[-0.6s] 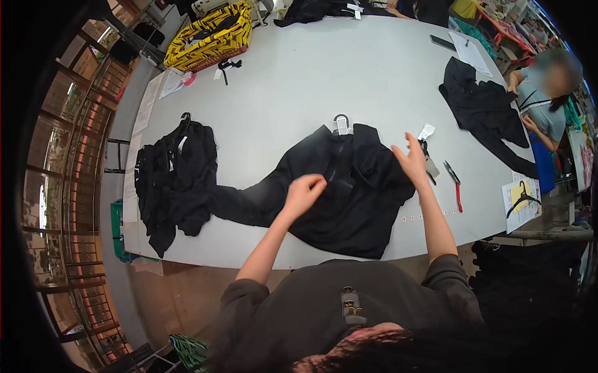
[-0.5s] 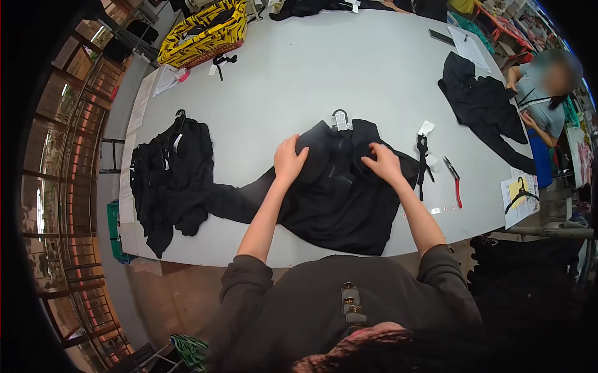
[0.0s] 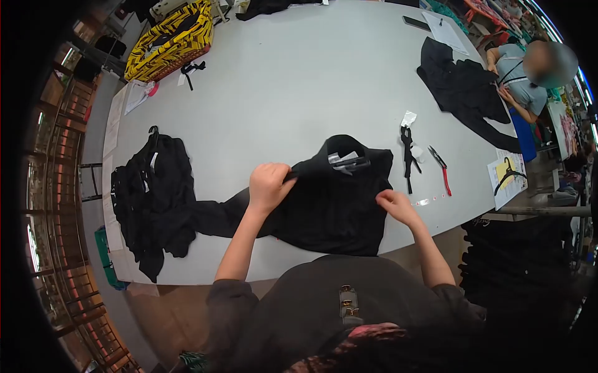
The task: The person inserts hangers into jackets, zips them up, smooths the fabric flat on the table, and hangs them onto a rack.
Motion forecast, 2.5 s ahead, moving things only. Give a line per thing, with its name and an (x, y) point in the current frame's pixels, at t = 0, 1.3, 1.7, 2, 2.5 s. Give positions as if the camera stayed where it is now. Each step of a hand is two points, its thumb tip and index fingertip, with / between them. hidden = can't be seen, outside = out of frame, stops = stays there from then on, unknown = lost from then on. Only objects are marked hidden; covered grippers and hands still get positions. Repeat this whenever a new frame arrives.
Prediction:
black zip jacket on hanger: (327, 205) (297, 176) stops
left hand: (293, 177)/(286, 173) (257, 121)/(242, 103) (345, 249)/(343, 232) (345, 247)/(342, 235) (343, 254)/(343, 243)
right hand: (379, 201)/(379, 199) (382, 183)/(378, 178) (418, 139)/(418, 137) (408, 109)/(414, 97) (415, 126)/(416, 118)

